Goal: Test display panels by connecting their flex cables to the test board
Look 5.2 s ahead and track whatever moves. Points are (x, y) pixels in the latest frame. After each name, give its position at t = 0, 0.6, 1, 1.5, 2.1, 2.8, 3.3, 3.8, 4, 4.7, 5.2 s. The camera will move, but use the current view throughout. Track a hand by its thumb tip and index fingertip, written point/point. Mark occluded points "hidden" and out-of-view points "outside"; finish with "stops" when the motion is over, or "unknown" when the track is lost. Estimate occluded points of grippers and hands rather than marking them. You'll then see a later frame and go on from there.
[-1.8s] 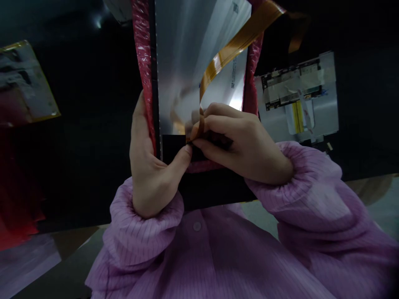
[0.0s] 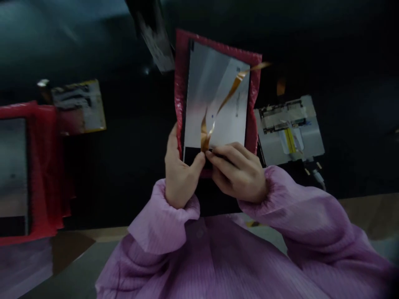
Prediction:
tablet display panel: (216, 105) (215, 121) (214, 127) (216, 149) (289, 141) (239, 156) (241, 162) (241, 166) (242, 165) (245, 162) (240, 152)
red bubble-wrap sleeve: (216, 104) (217, 115) (215, 119) (201, 141) (207, 142) (198, 142) (208, 138) stops
long orange flex cable: (233, 88) (225, 96) (224, 107) (242, 122) (259, 124) (289, 126) (314, 131) (324, 129) (329, 130) (306, 119) (305, 122)
left hand: (203, 151)/(186, 120) (200, 152)/(182, 123) (202, 158)/(184, 129) (184, 176)/(181, 151) (200, 189)/(176, 159) (200, 175)/(198, 156) (246, 212)/(245, 122) (255, 203)/(232, 109) (248, 203)/(230, 111) (289, 187)/(233, 108) (262, 190)/(221, 109)
right hand: (214, 165)/(200, 158) (208, 171)/(200, 157) (208, 176)/(201, 162) (223, 193)/(226, 173) (332, 230)/(301, 178) (253, 210)/(258, 184) (233, 199)/(267, 209) (265, 212)/(274, 188) (243, 187)/(253, 169) (300, 204)/(331, 184) (319, 119)/(341, 83)

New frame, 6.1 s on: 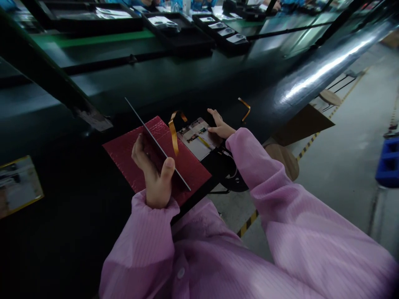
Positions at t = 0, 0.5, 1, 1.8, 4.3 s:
tablet display panel: (157, 148) (155, 151) (155, 153) (148, 155) (151, 150)
long orange flex cable: (172, 125) (167, 129) (163, 130) (158, 132) (169, 128)
left hand: (169, 160)/(142, 134) (173, 157)/(144, 134) (175, 157)/(138, 135) (170, 157)/(116, 139) (168, 158)/(122, 136)

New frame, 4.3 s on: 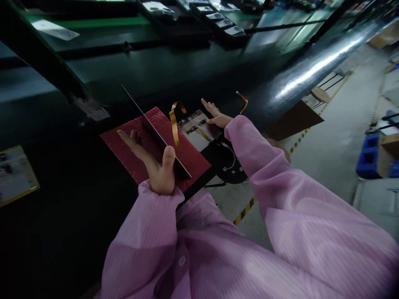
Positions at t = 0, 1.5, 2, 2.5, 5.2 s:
long orange flex cable: (173, 115) (164, 118) (165, 117) (164, 117) (177, 111)
left hand: (172, 144)/(125, 123) (174, 144)/(122, 127) (175, 142)/(121, 127) (174, 146)/(123, 128) (173, 153)/(133, 124)

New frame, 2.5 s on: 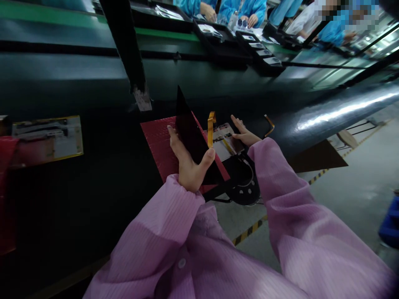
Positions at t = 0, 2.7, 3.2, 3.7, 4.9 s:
tablet display panel: (195, 140) (200, 136) (202, 138) (203, 139) (199, 141)
long orange flex cable: (211, 123) (220, 120) (218, 119) (217, 119) (214, 122)
left hand: (214, 150)/(171, 123) (211, 156)/(181, 122) unknown

